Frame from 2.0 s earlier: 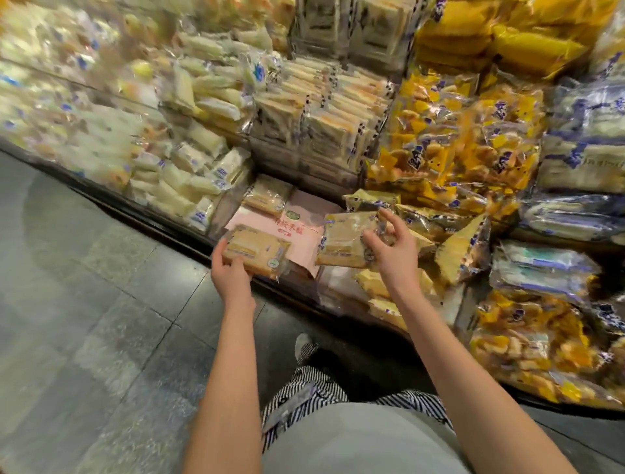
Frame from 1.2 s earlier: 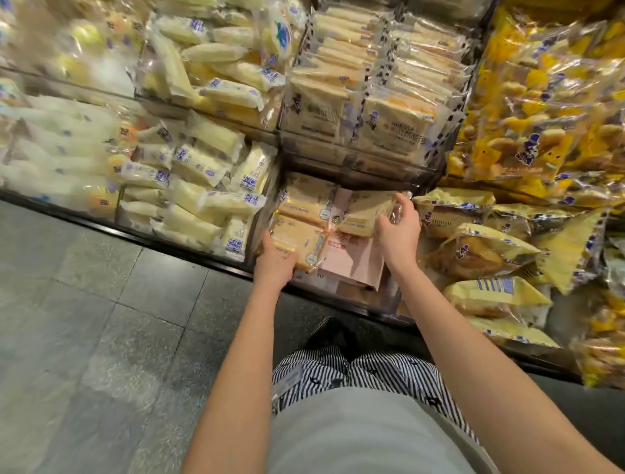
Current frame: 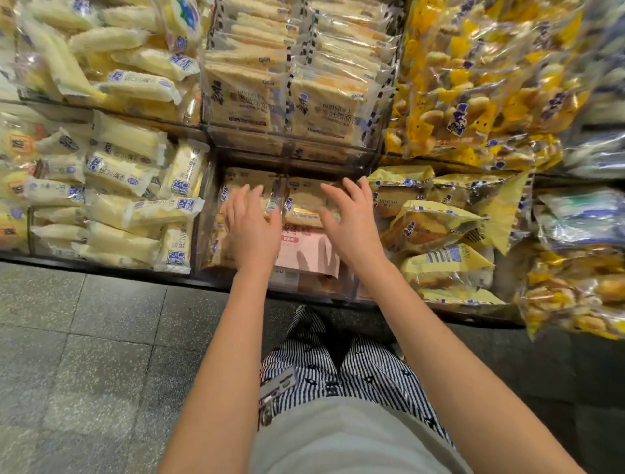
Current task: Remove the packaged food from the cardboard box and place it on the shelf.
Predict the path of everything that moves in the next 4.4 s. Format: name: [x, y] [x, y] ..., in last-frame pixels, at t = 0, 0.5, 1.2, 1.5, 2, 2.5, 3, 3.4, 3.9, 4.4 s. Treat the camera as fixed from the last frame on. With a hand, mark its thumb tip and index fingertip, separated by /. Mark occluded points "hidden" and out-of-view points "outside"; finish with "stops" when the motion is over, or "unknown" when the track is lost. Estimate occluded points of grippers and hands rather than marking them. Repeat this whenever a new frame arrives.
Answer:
left hand: [272, 205]/[256, 185] [492, 253]/[488, 214] outside outside outside outside outside outside outside outside
right hand: [324, 206]/[325, 181] [547, 296]/[562, 269] outside outside outside outside outside outside outside outside

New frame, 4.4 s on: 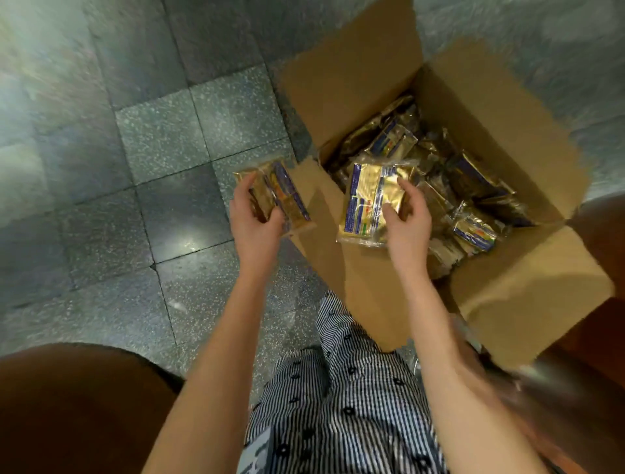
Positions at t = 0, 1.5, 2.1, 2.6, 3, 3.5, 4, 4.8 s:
tan and gold cake packet: [275, 196] outside outside outside outside outside outside outside
tan and gold cake packet: [374, 202] outside outside outside outside outside outside outside
left hand: [278, 211]/[257, 172] outside outside outside outside outside outside outside
right hand: [386, 205]/[397, 178] outside outside outside outside outside outside outside

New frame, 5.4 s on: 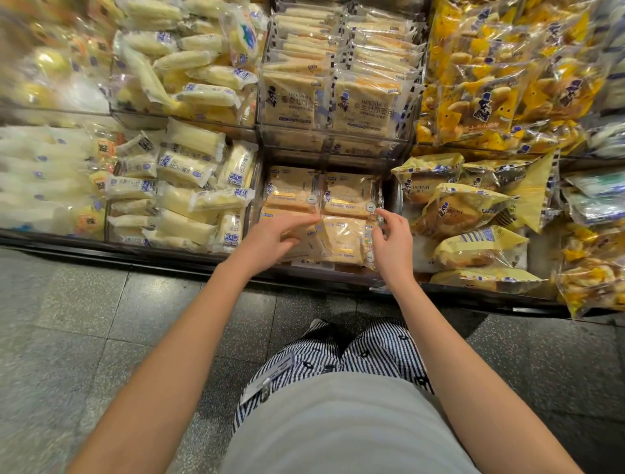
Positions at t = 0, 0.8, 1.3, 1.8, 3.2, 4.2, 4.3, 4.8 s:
tan and gold cake packet: [347, 240] [345, 238] [348, 237] [346, 238] [423, 287] stops
left hand: [293, 244]/[318, 215] [292, 261]/[297, 248] [300, 266]/[299, 252] [299, 278]/[297, 258] outside outside outside outside
right hand: [378, 225]/[376, 208] [337, 248]/[339, 235] [346, 248]/[343, 236] [346, 246]/[348, 238] outside outside outside outside

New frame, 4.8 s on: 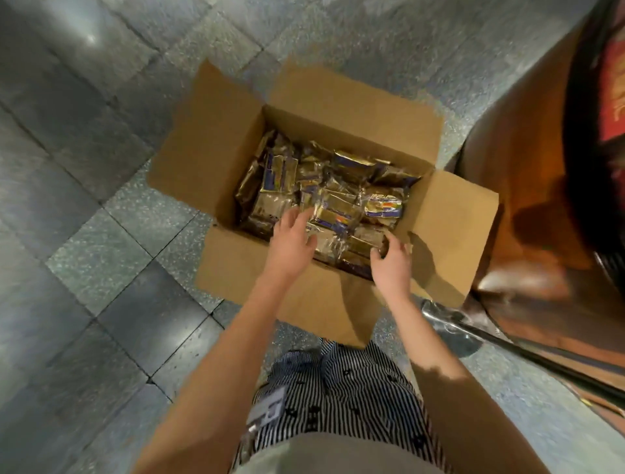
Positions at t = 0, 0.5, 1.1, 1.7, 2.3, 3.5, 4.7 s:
tan wrapped cake packet: [353, 164] [353, 164] [359, 165] [326, 174] [229, 239] outside outside
tan wrapped cake packet: [394, 177] [394, 177] [398, 177] [382, 182] [302, 221] outside outside
left hand: [311, 236]/[309, 209] [343, 166]/[345, 149] [349, 156]/[344, 153] [313, 173]/[308, 171] [210, 241]/[200, 227] outside outside
right hand: [375, 247]/[388, 232] [397, 182]/[411, 170] [398, 170]/[397, 172] [386, 179]/[390, 191] [310, 224]/[311, 183] outside outside

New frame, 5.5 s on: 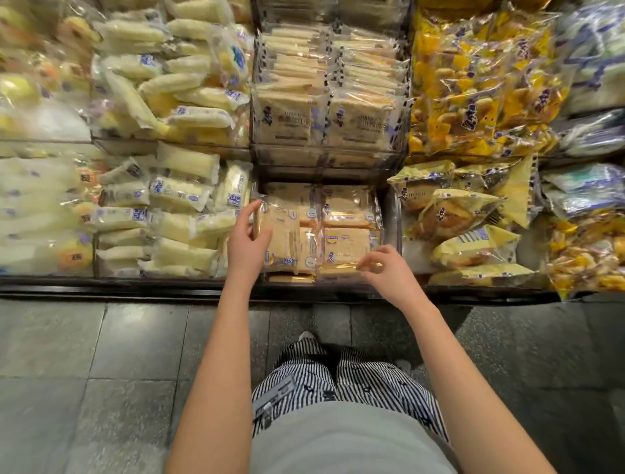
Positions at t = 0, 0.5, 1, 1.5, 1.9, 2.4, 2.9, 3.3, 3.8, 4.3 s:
tan wrapped cake packet: [278, 236] [286, 234] [286, 236] [288, 235] [303, 216] [293, 204] [292, 200] [287, 199] [287, 199] hidden
left hand: [268, 229]/[262, 200] [275, 227]/[267, 200] [275, 229]/[268, 202] [275, 228]/[270, 200] [293, 209]/[306, 184] [321, 213]/[316, 192] [313, 219]/[318, 197] [310, 221]/[328, 193] [449, 305]/[487, 293] outside
right hand: [360, 269]/[356, 268] [353, 276]/[352, 269] [346, 280]/[349, 271] [349, 262]/[352, 258] [376, 227]/[373, 224] [372, 203]/[367, 193] [375, 204]/[372, 195] [388, 243]/[391, 229] [503, 360]/[521, 345] outside

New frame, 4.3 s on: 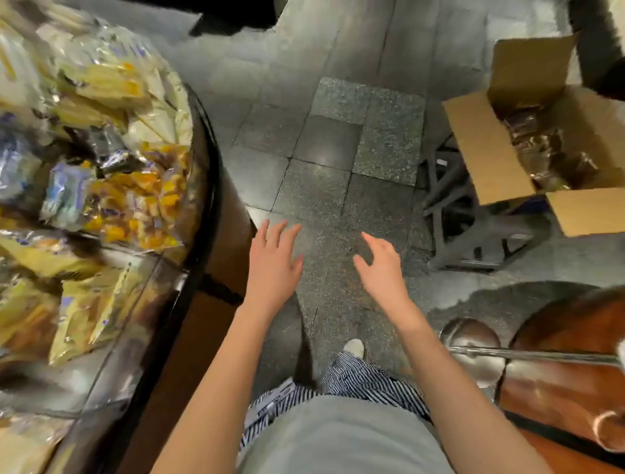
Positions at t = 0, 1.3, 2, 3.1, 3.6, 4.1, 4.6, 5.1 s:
gold and blue cake packet: hidden [530, 169] [530, 169] [530, 169] [533, 171] [542, 159] [546, 106] [478, 75]
tan wrapped cake packet: hidden [534, 196] [534, 196] [534, 196] [543, 194] [561, 182] [589, 119] [520, 85]
left hand: [299, 254]/[294, 226] [507, 99]/[515, 88] [556, 124]/[561, 122] [533, 181]/[546, 172] [537, 179]/[550, 170] [549, 160]/[550, 153] [568, 89]/[546, 88] [486, 59]/[483, 51]
right hand: [357, 254]/[364, 232] [528, 132]/[542, 137] [576, 157]/[585, 162] [551, 194]/[555, 183] [556, 186]/[566, 182] [575, 173]/[588, 170] [603, 110]/[612, 107] [536, 83]/[546, 69]

